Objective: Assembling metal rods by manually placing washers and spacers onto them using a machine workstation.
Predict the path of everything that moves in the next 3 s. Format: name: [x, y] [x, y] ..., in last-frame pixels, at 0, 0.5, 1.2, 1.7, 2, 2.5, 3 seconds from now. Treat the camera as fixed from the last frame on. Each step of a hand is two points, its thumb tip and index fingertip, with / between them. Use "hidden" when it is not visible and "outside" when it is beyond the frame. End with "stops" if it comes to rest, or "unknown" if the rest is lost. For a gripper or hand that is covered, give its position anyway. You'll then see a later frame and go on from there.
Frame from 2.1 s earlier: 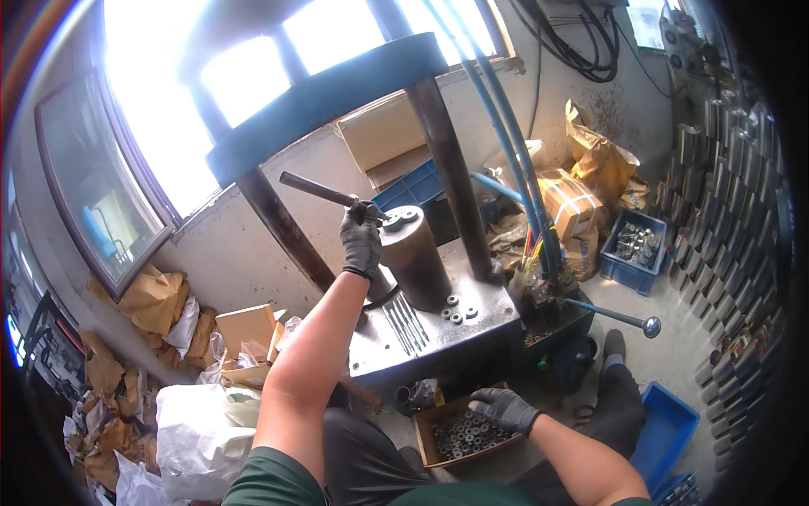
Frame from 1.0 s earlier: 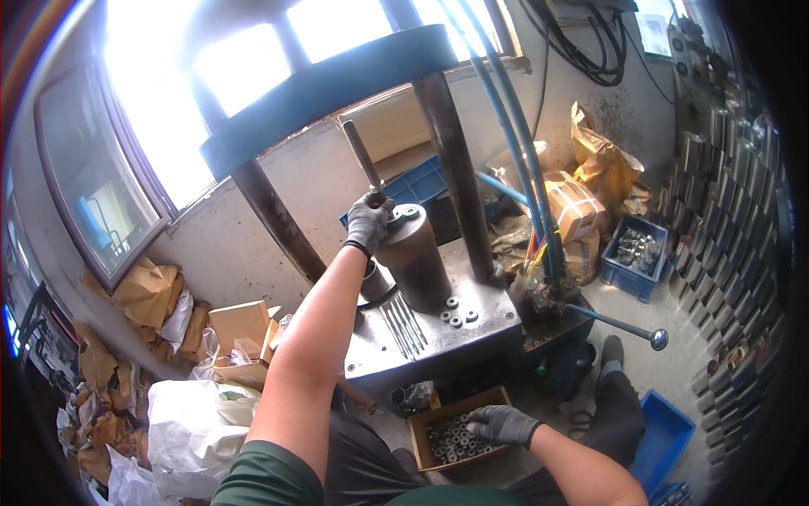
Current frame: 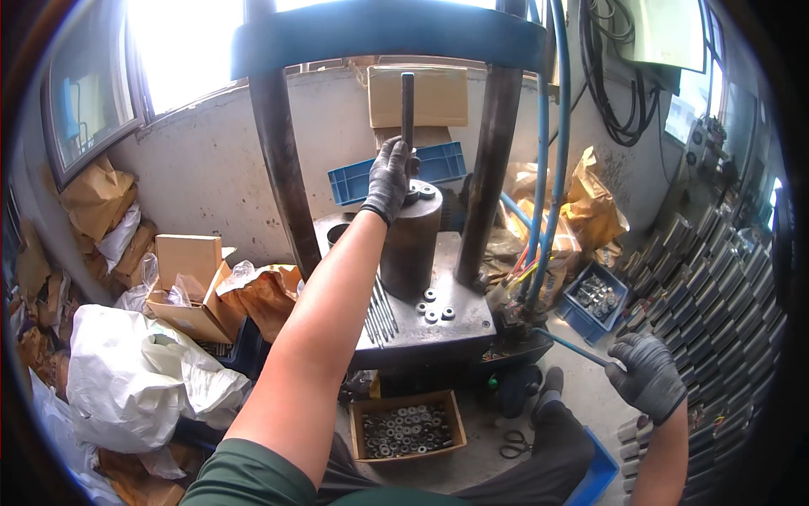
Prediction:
dark steel pressing tube: [407, 108] [409, 110] [405, 111] [407, 115] [408, 115] [407, 121] [408, 126]
blue press lever with ball knob: [584, 353] [574, 376] [573, 377] [576, 362] [576, 377] stops
left hand: [402, 141]/[406, 140] [419, 147]/[419, 144] [415, 145]/[420, 143] [408, 148]/[415, 145] [407, 150]/[416, 145] [404, 153]/[416, 149] [405, 155]/[419, 153]
right hand: [608, 372]/[609, 356] [578, 445]/[590, 439] [576, 439]/[590, 438] [594, 411]/[594, 399] [588, 436]/[587, 429] [586, 436]/[588, 432] [592, 429]/[589, 418]

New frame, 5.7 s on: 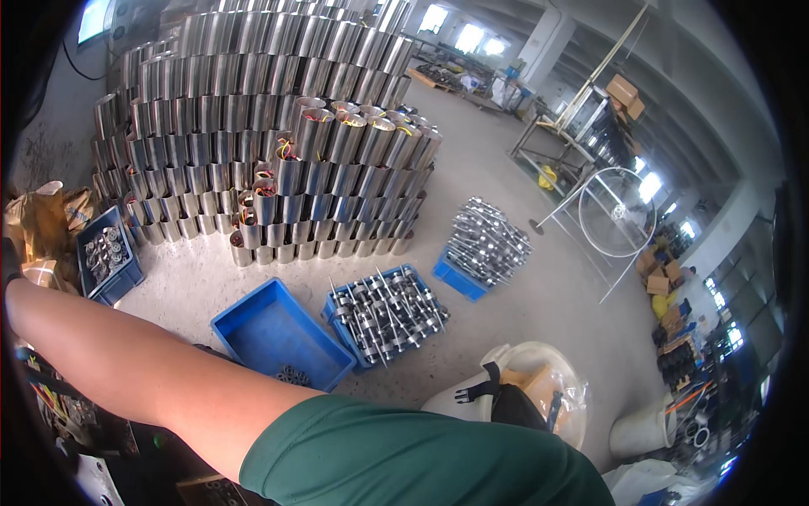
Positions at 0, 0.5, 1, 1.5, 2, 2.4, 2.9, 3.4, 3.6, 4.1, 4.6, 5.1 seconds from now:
small steel spacer ring: hidden hidden hidden hidden hidden outside [168, 491] [104, 485] hidden hidden hidden hidden

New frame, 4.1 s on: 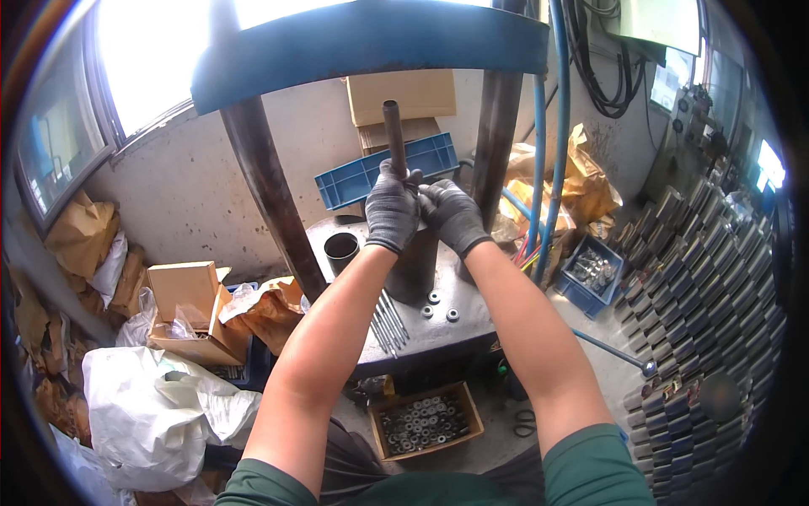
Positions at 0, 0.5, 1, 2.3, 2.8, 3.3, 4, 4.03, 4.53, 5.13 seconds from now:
dark steel pressing tube: [394, 137] [345, 149] [395, 115] [413, 101] [413, 106] [416, 106] [418, 105] [416, 105] [418, 108] [410, 108]
steel shaft with rotor core: [407, 185] [405, 181] [417, 176] stops
blue press lever with ball knob: [608, 349] [608, 349] [608, 349] [579, 346] [583, 350] [581, 356] [595, 298] [595, 295] [578, 358] [582, 354]
small steel spacer ring: [437, 209] [420, 193] hidden hidden hidden hidden hidden hidden hidden hidden
left hand: [414, 177]/[401, 172] [395, 158]/[389, 157] [421, 149]/[412, 149] [423, 137]/[412, 142] [421, 136]/[413, 142] [423, 138]/[414, 144] [424, 138]/[416, 145] [423, 138]/[415, 147] [420, 138]/[413, 148] [417, 138]/[409, 146]
right hand: [420, 198]/[420, 188] [417, 198]/[420, 175] [446, 268]/[444, 253] [596, 388]/[595, 378] [599, 392]/[593, 381] [594, 415]/[588, 405] [626, 241]/[629, 227] [623, 236]/[625, 220] [586, 413]/[582, 404] [594, 405]/[587, 397]

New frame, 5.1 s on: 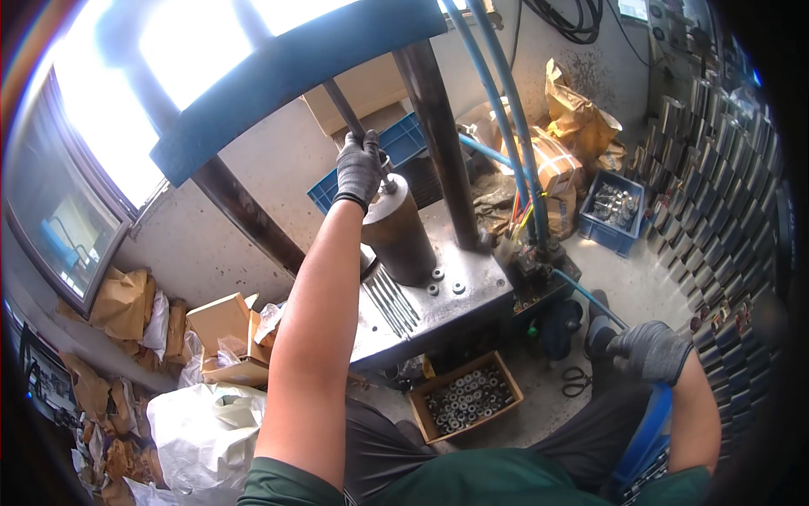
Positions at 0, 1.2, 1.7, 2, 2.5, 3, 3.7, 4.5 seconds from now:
dark steel pressing tube: [344, 110] [349, 108] [348, 109] [350, 112] [346, 110] [339, 113] [427, 303] [418, 305]
steel shaft with rotor core: [378, 162] [380, 163] [381, 164] [382, 164] [379, 164] [379, 164] [468, 353] [468, 391]
blue press lever with ball knob: [597, 302] [596, 302] [597, 304] [597, 304] [597, 262] [581, 228] [615, 286] [610, 291]
left hand: [372, 131]/[371, 140] [376, 130]/[375, 140] [379, 132]/[375, 140] [378, 131]/[378, 142] [376, 133]/[373, 141] [372, 137]/[373, 141] [454, 323]/[465, 329] [476, 370]/[476, 376]
right hand: [621, 357]/[613, 349] [619, 360]/[612, 349] [619, 361]/[611, 350] [620, 360]/[612, 350] [617, 217]/[617, 204] [575, 138]/[580, 138] [666, 239]/[662, 233] [502, 374]/[483, 380]

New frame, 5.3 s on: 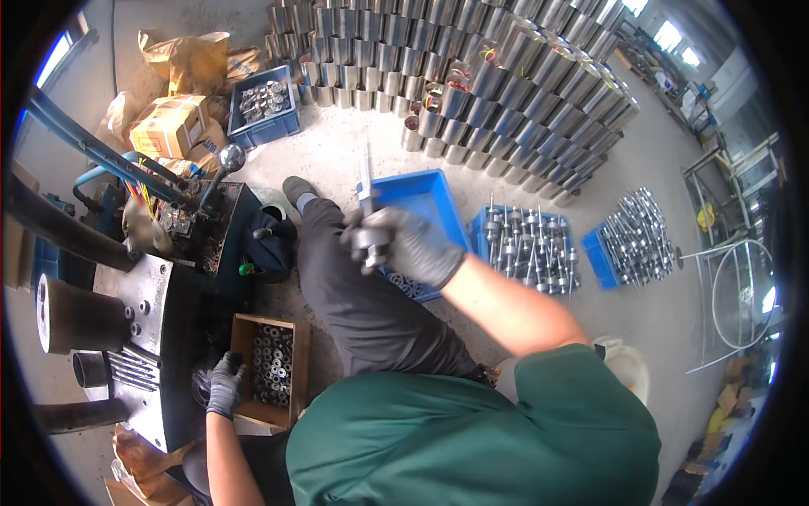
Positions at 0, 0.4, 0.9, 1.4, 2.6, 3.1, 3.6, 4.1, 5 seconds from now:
steel shaft with rotor core: [369, 234] [516, 210] [529, 240] [490, 229] hidden hidden hidden hidden hidden
bare stepped steel shaft: [133, 383] [133, 383] [133, 383] [133, 383] [133, 383] [133, 383] [133, 383] [133, 383] [150, 382]
left hand: [243, 366]/[239, 355] [246, 380]/[241, 368] [246, 382]/[242, 376] [247, 376]/[245, 366] [230, 363]/[222, 351] [260, 499]/[255, 498] [372, 453]/[369, 455] [177, 478]/[171, 476] [171, 400]/[157, 378]
right hand: [372, 213]/[353, 219] [503, 201]/[501, 205] [510, 222]/[512, 221] [486, 233]/[498, 217] [484, 210]/[486, 200] [266, 237]/[260, 244] [273, 281]/[272, 285] [283, 288]/[288, 281] [189, 293]/[171, 298]

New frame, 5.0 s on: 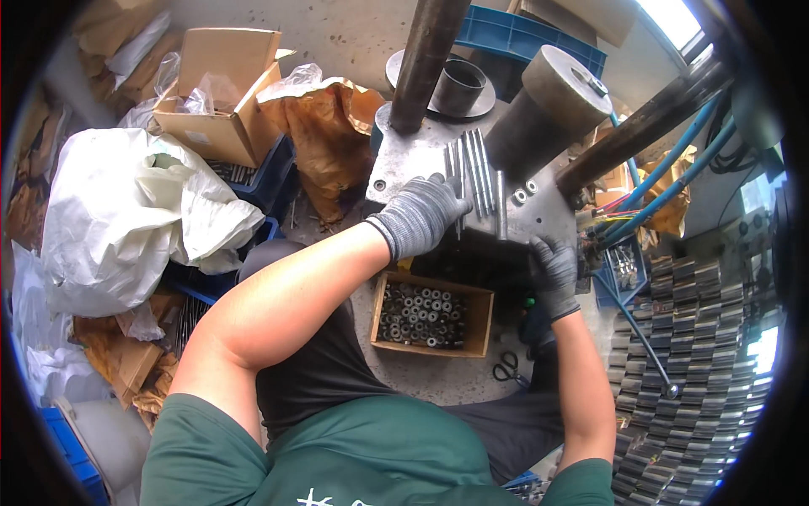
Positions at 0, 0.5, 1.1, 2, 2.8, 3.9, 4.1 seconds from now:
bare stepped steel shaft: [453, 192] [522, 240] [540, 287] [543, 310] [558, 310] [491, 439] [484, 440]
left hand: [431, 218]/[456, 203] [527, 223]/[523, 217] [535, 320]/[540, 305] [516, 330]/[510, 320] [530, 318]/[533, 302] [434, 309]/[434, 295] [431, 305]/[430, 290]
right hand: [530, 257]/[533, 238] [556, 295]/[551, 288] [543, 303]/[541, 298] [561, 301]/[553, 288] [559, 307]/[551, 290] [506, 451]/[499, 445] [497, 453]/[491, 448]

